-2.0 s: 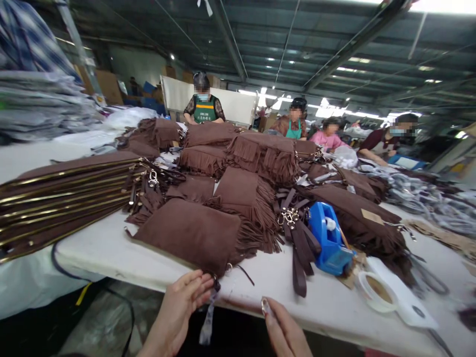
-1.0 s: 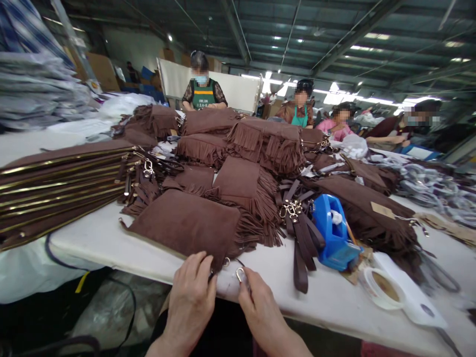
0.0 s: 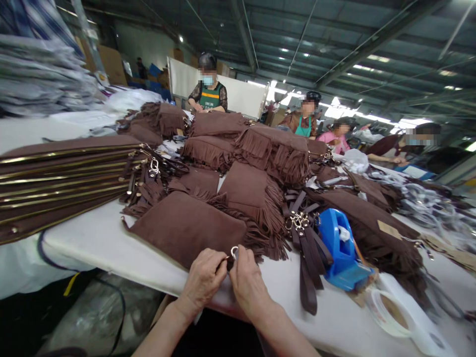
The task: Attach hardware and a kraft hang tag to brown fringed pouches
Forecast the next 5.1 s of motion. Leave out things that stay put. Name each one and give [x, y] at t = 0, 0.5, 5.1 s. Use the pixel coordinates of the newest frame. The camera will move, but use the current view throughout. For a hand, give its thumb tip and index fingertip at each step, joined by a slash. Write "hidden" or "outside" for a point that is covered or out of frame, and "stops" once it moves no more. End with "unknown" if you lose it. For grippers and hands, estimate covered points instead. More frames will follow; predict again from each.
brown fringed pouch: [190, 230] [187, 232] [264, 220]
wrist strap with metal clasp: [234, 254] [229, 255] [288, 241]
right hand: [239, 264]/[235, 249] [234, 265]/[228, 253] [376, 274]/[376, 274]

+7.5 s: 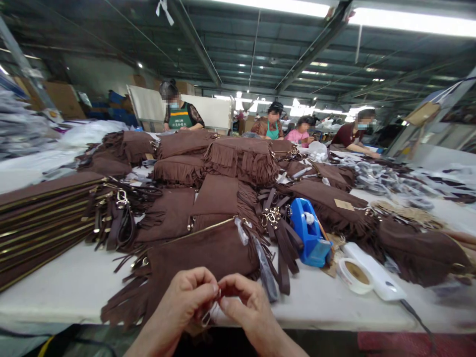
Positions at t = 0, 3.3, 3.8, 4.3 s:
brown fringed pouch: [195, 262] [171, 237] [193, 254] [190, 254]
kraft hang tag with string: [206, 309] hidden [274, 312] [264, 305]
left hand: [220, 287]/[215, 300] [203, 221]/[205, 231] [220, 241]/[224, 247] [215, 242]/[221, 249]
right hand: [221, 301]/[214, 297] [277, 285]/[277, 298] [258, 275]/[258, 286] [249, 266]/[247, 274]

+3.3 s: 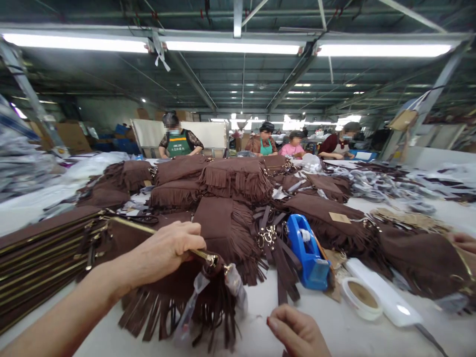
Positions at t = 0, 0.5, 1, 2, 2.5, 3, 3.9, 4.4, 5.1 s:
brown fringed pouch: [160, 273] [186, 288] [183, 288] [186, 278] stops
kraft hang tag with string: hidden [268, 355] [258, 347] outside outside outside outside stops
left hand: [192, 252]/[194, 263] [214, 270]/[218, 277] [209, 272]/[215, 280] [228, 298]/[241, 293] [230, 293]/[241, 293] [230, 292]/[239, 292] [228, 293]/[240, 291] [223, 293]/[231, 292] [228, 308]/[236, 301]
right hand: [271, 320]/[274, 336] [249, 310]/[252, 322] [241, 298]/[241, 308] [251, 301]/[248, 306] [249, 300]/[246, 304] [243, 299]/[239, 305] [239, 305]/[235, 308] [236, 303]/[232, 308] [239, 301]/[239, 307]

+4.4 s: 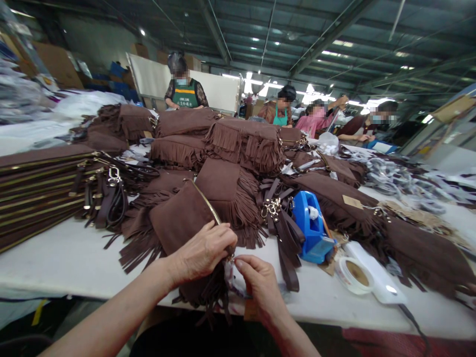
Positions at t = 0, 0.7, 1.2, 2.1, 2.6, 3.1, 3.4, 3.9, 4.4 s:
kraft hang tag with string: [252, 310] [251, 313] [258, 326] [261, 320] [259, 316] [258, 323] [260, 321] stops
left hand: [223, 250]/[232, 251] [227, 264]/[235, 259] [230, 270]/[238, 264] [231, 253]/[236, 255] [233, 252]/[234, 258] [229, 254]/[235, 255] [228, 253]/[235, 252] [230, 252]/[235, 253] [231, 254]/[237, 257]
right hand: [236, 261]/[231, 265] [239, 260]/[237, 264] [239, 259]/[237, 264] [241, 256]/[243, 262] stops

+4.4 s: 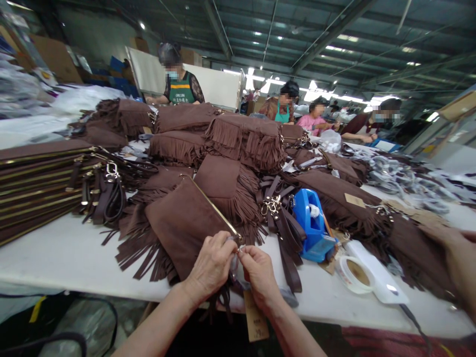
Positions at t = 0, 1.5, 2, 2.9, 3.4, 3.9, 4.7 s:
kraft hang tag with string: [256, 317] [249, 312] [248, 312] [235, 304] [231, 297] [236, 282] [248, 278]
left hand: [230, 252]/[235, 254] [230, 249]/[231, 254] [225, 252]/[227, 257] [209, 268]/[213, 273] [221, 279]/[231, 269] [229, 278]/[237, 272] [222, 278]/[220, 284]
right hand: [238, 253]/[241, 258] [239, 255]/[240, 256] [240, 258]/[240, 255] [234, 260]/[225, 260] [240, 277]/[231, 275] [243, 282]/[233, 279] [244, 273]/[245, 274]

